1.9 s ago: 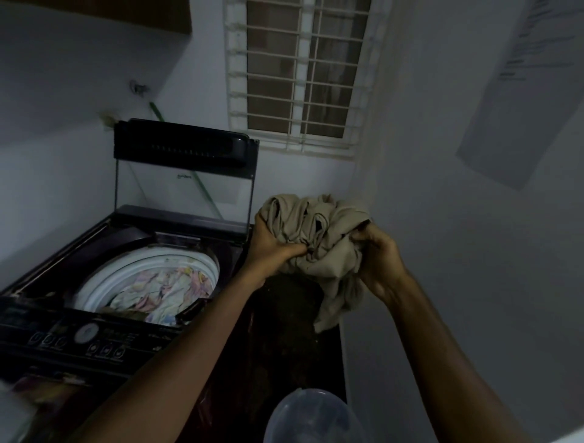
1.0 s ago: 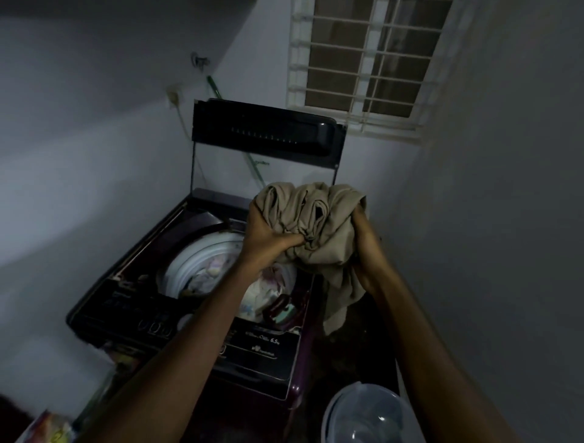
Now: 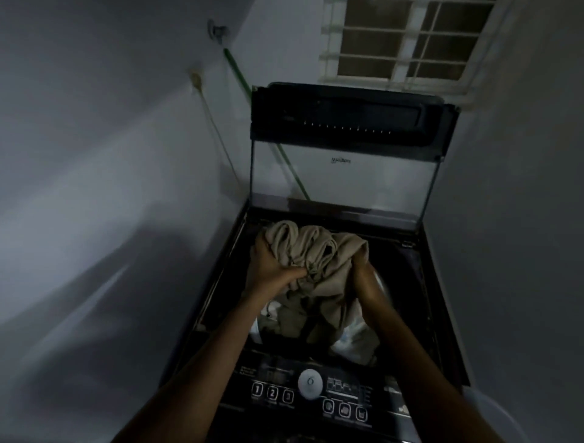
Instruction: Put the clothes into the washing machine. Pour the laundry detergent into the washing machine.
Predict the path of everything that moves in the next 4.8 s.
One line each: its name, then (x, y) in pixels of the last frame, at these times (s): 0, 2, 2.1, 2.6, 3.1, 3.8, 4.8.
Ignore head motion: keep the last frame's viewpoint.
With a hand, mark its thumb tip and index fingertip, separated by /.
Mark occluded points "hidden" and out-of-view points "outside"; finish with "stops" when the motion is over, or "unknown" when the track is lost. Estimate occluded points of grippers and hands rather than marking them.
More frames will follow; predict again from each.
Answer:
beige garment: (312, 269) hidden hidden hidden (317, 288) (295, 337) (295, 337)

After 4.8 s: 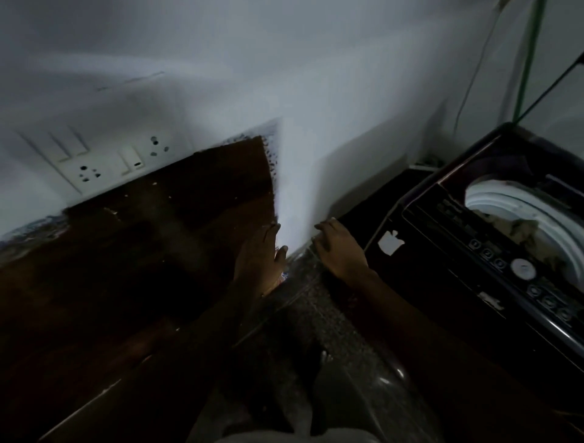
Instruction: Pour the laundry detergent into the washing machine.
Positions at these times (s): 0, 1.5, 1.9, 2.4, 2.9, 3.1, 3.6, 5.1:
colorful Ghadi detergent packet: (270, 267) (270, 267) (273, 276) (273, 273) (274, 264) (277, 258) (282, 251) (364, 209)
left hand: (282, 249)/(275, 229) (264, 276)/(257, 265) (262, 269)/(259, 265) (260, 267)/(260, 267) (269, 258)/(266, 260) (272, 248)/(270, 249) (264, 243)/(265, 241) (348, 207)/(347, 205)
right hand: (315, 238)/(318, 224) (280, 258)/(277, 246) (276, 258)/(274, 251) (280, 258)/(277, 256) (283, 247)/(284, 248) (288, 239)/(291, 240) (290, 236)/(288, 239) (388, 200)/(376, 206)

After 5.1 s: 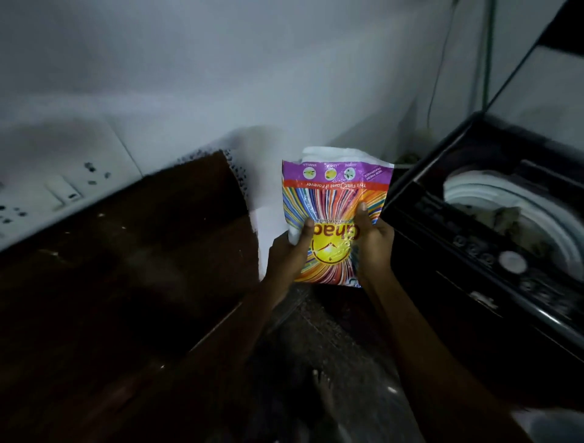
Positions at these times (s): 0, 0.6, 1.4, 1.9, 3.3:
colorful Ghadi detergent packet: (335, 217) outside outside outside outside
left hand: (315, 218)/(314, 216) (543, 275)/(535, 289) outside outside outside
right hand: (357, 206)/(345, 213) outside outside outside outside

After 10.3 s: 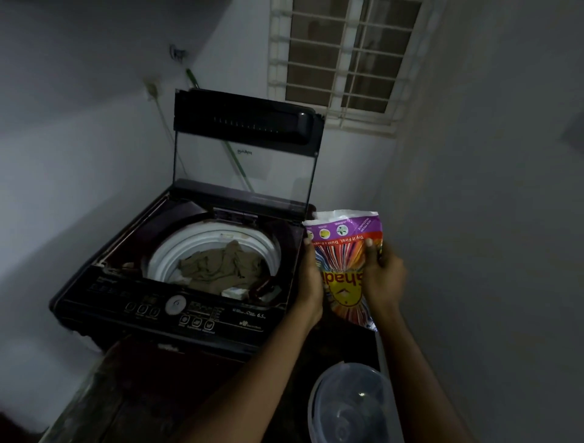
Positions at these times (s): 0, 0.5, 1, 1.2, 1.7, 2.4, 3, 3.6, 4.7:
colorful Ghadi detergent packet: (345, 267) (353, 267) (326, 296) (267, 323) (10, 384) outside (23, 422) (40, 440) (20, 435)
left hand: (308, 240)/(332, 241) (315, 232)/(317, 238) (293, 252)/(284, 266) (221, 285)/(216, 300) outside outside outside outside outside
right hand: (369, 237)/(361, 248) (390, 241)/(376, 247) (376, 267)/(376, 266) (318, 282)/(318, 284) (87, 311)/(83, 311) outside (43, 387)/(37, 389) (56, 405)/(49, 408) (40, 403)/(45, 403)

